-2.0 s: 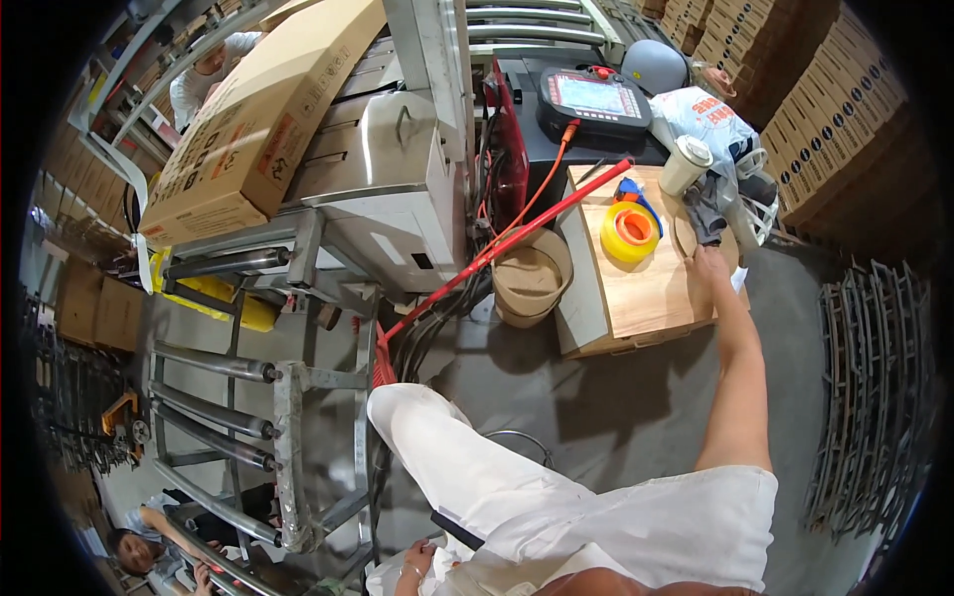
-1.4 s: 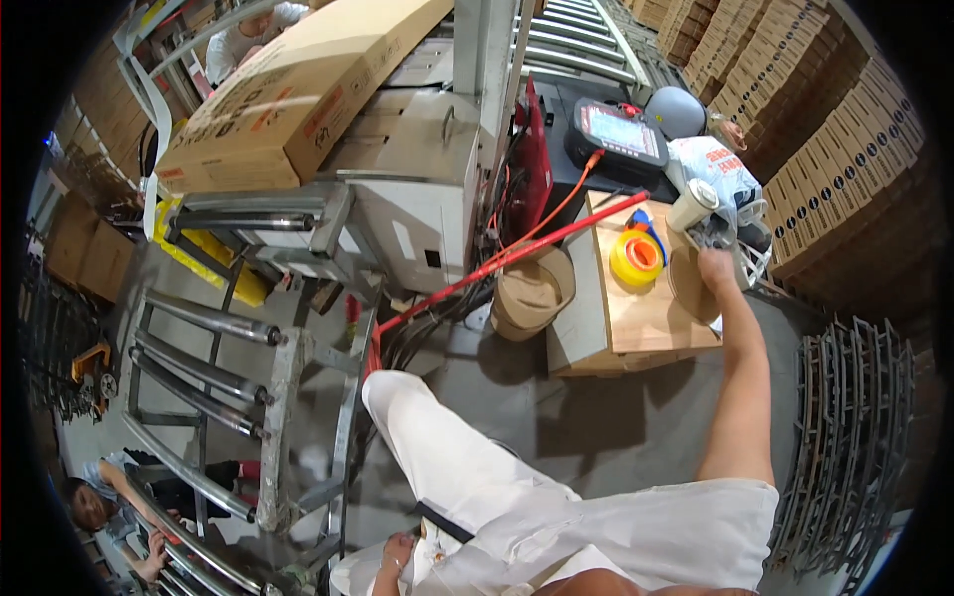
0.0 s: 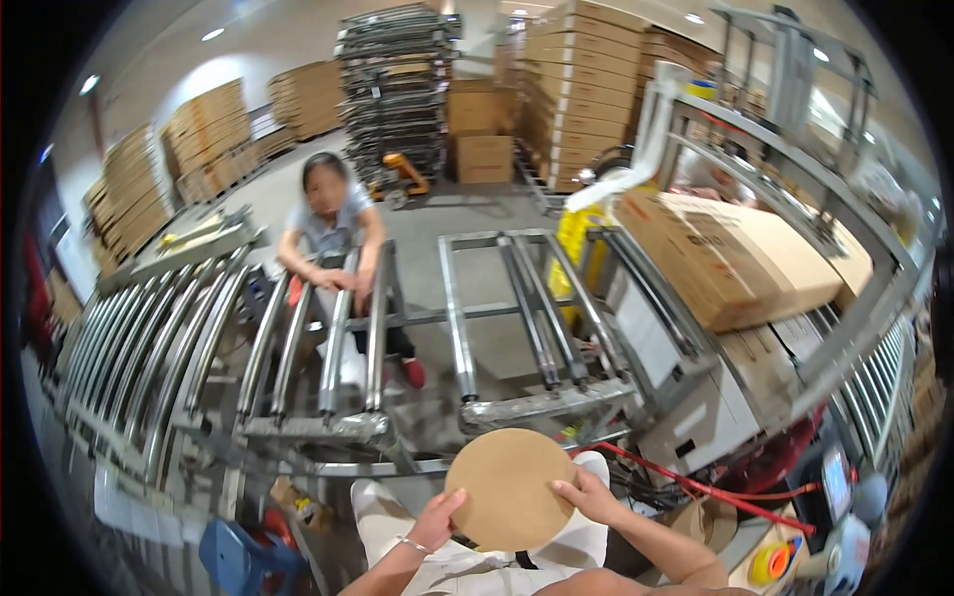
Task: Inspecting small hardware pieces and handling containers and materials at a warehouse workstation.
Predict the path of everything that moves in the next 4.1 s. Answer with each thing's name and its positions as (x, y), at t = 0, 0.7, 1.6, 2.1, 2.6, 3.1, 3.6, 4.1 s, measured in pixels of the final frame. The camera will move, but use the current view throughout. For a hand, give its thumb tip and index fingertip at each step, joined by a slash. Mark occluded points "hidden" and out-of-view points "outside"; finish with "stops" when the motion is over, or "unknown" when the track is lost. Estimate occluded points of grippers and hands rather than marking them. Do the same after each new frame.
round brown cardboard disc: (510, 489) (718, 462) (542, 477) (620, 489) (642, 516) (488, 470) (555, 405) (460, 440)
left hand: (457, 494)/(470, 490) (394, 518)/(370, 515) (533, 532)/(530, 523) (588, 579)/(586, 573) (562, 567)/(557, 569) (463, 521)/(466, 524) (377, 507)/(355, 502) (372, 534)/(367, 542)
right hand: (550, 491)/(551, 463) (669, 454)/(657, 463) (594, 472)/(588, 466) (648, 457)/(638, 457) (639, 467)/(629, 480) (545, 435)/(549, 442) (504, 356)/(495, 378) (459, 387)/(468, 392)

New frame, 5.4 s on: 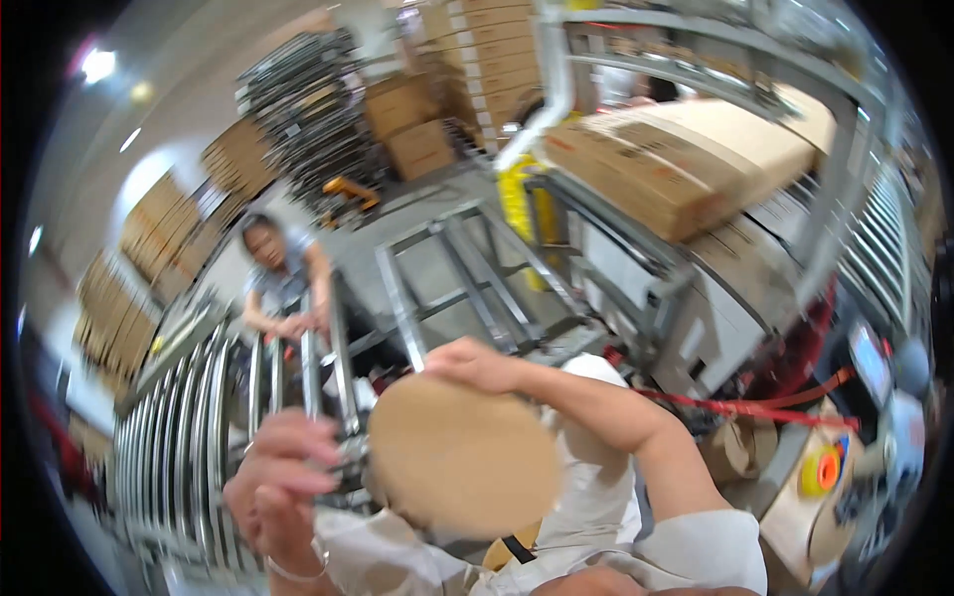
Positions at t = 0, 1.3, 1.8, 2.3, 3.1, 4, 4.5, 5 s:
round brown cardboard disc: (464, 453) (456, 419) (457, 402) (451, 413) (463, 434) (465, 374) (474, 430) (483, 380)
left hand: (260, 499)/(328, 490) (210, 437)/(254, 404) (224, 419)/(252, 382) (265, 366)/(295, 329) (225, 403)/(255, 354) (256, 453)/(289, 414) (324, 428)/(344, 412) (333, 422)/(387, 381)
right hand: (427, 368)/(430, 381) (424, 352)/(430, 366) (413, 362)/(414, 370) (433, 354)/(428, 354) (425, 373)/(420, 374) (423, 360)/(421, 371) (441, 378)/(440, 377) (437, 353)/(435, 364)

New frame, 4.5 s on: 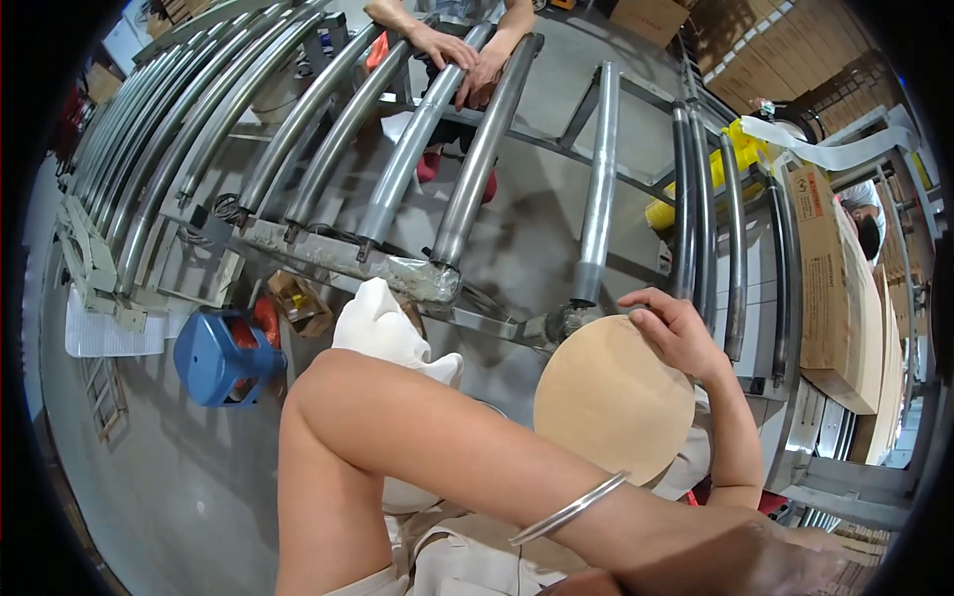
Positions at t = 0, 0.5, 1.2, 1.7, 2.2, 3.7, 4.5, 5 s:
round brown cardboard disc: (614, 399) (686, 383) (613, 387) (619, 386) (619, 387) (651, 415) (606, 416) (633, 409)
left hand: outside (783, 587)/(812, 524) (787, 552)/(803, 515) outside outside unknown
right hand: (635, 315)/(626, 305) (673, 301)/(651, 302) (651, 299)/(637, 296) (662, 292)/(646, 290) (663, 299)/(647, 290) (668, 314)/(646, 301) (637, 320)/(622, 306) (648, 317)/(626, 306)

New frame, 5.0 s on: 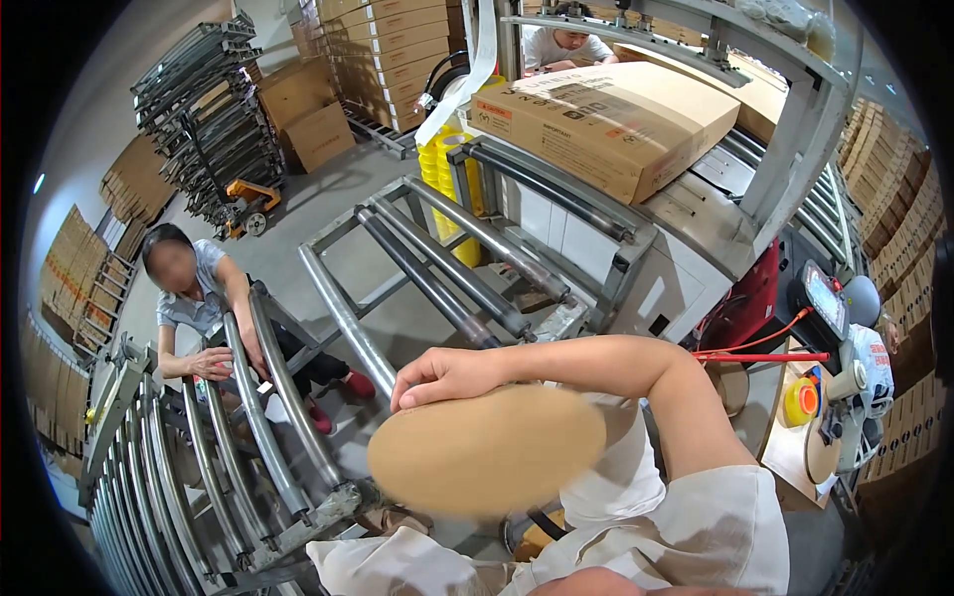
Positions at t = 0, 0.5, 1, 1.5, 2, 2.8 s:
round brown cardboard disc: (486, 450) (479, 467) (490, 456) (484, 482) (488, 475) (486, 405)
right hand: (408, 409)/(403, 413) (418, 417)/(416, 410) (432, 438)/(424, 418) (420, 434)/(416, 424) (429, 436)/(422, 419) (462, 319)/(441, 294)

